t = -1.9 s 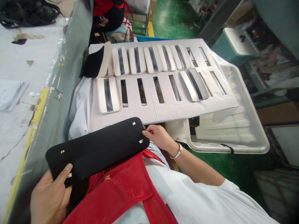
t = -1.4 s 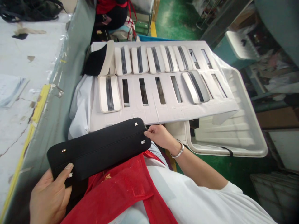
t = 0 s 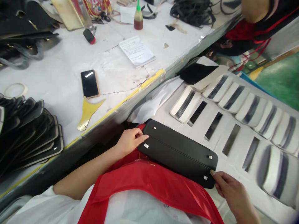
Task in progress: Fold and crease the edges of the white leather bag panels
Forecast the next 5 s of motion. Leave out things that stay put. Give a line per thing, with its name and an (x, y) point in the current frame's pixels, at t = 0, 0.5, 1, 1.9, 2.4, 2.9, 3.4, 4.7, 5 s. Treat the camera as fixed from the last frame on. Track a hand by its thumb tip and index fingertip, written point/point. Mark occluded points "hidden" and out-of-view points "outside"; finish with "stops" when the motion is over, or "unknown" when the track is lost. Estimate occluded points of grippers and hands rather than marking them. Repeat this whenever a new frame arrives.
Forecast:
black studded bag panel with white backing: (178, 153) (176, 152) (177, 153) (180, 153) (180, 153) (179, 152) (179, 151) (182, 157) (189, 158)
left hand: (148, 136)/(141, 140) (147, 135)/(140, 139) (147, 136)/(139, 139) (148, 133)/(142, 139) (155, 134)/(146, 141) (149, 133)/(140, 138) (148, 133)/(140, 137) (211, 161)/(212, 153) (214, 158)/(211, 152)
right hand: (209, 170)/(214, 182) (208, 169)/(214, 181) (208, 170)/(214, 183) (211, 169)/(214, 181) (210, 169)/(213, 181) (211, 169)/(214, 182) (208, 167)/(215, 182) (219, 175)/(221, 186) (219, 176)/(221, 185)

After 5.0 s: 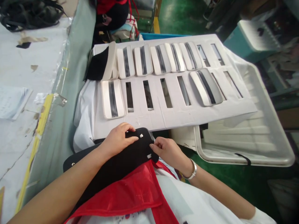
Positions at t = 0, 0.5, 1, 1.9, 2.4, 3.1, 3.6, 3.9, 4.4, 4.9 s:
black studded bag panel with white backing: (112, 163) (113, 163) (114, 168) (119, 161) (115, 160) (115, 162) (110, 165) stops
left hand: (137, 137)/(135, 133) (149, 148)/(152, 143) (153, 170)/(156, 164) (143, 132)/(144, 129) (126, 138)/(125, 137) (123, 140)/(124, 136) (139, 176)/(141, 163) (140, 174)/(143, 167) (131, 147)/(127, 130) (136, 140)/(139, 130)
right hand: (152, 146)/(158, 151) (151, 146)/(157, 151) (151, 148)/(157, 152) (152, 146)/(159, 151) (150, 143)/(157, 149) (148, 141)/(157, 148) (151, 148)/(159, 156) (151, 149)/(159, 157) (146, 146)/(154, 153) (147, 143)/(153, 152)

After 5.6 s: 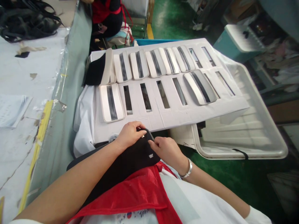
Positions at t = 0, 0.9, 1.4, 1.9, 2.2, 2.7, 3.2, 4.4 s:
black studded bag panel with white backing: (118, 163) (118, 167) (115, 161) (116, 162) (117, 162) (110, 168) (113, 163) (116, 167)
left hand: (145, 132)/(145, 131) (148, 137)/(149, 133) (151, 162)/(160, 156) (152, 169)/(158, 158) (154, 171)/(160, 161) (147, 175)/(149, 168) (110, 163)/(103, 146) (71, 194)/(68, 177)
right hand: (150, 142)/(157, 151) (158, 155)/(163, 165) (161, 169)/(164, 175) (163, 159)/(165, 166) (163, 156)/(165, 164) (137, 141)/(130, 133) (111, 168)/(107, 147) (146, 148)/(144, 136)

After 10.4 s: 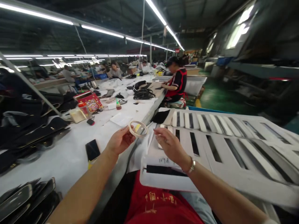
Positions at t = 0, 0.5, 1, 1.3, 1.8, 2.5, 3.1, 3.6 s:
thin roll of white tape: (138, 129) (170, 157) (187, 175) (190, 183) (188, 220) (179, 199) (167, 198) (167, 200)
left hand: (129, 128)/(132, 127) (160, 150)/(164, 150) (186, 181)/(185, 170) (183, 191)/(186, 183) outside/(186, 217) outside/(142, 221) (142, 197)/(143, 199) (136, 193)/(139, 198)
right hand: (159, 137)/(156, 132) (179, 170)/(174, 163) (184, 184)/(187, 189) (183, 194)/(188, 198) (183, 194)/(177, 211) (165, 213)/(159, 207) (149, 199)/(146, 197) (151, 198)/(147, 197)

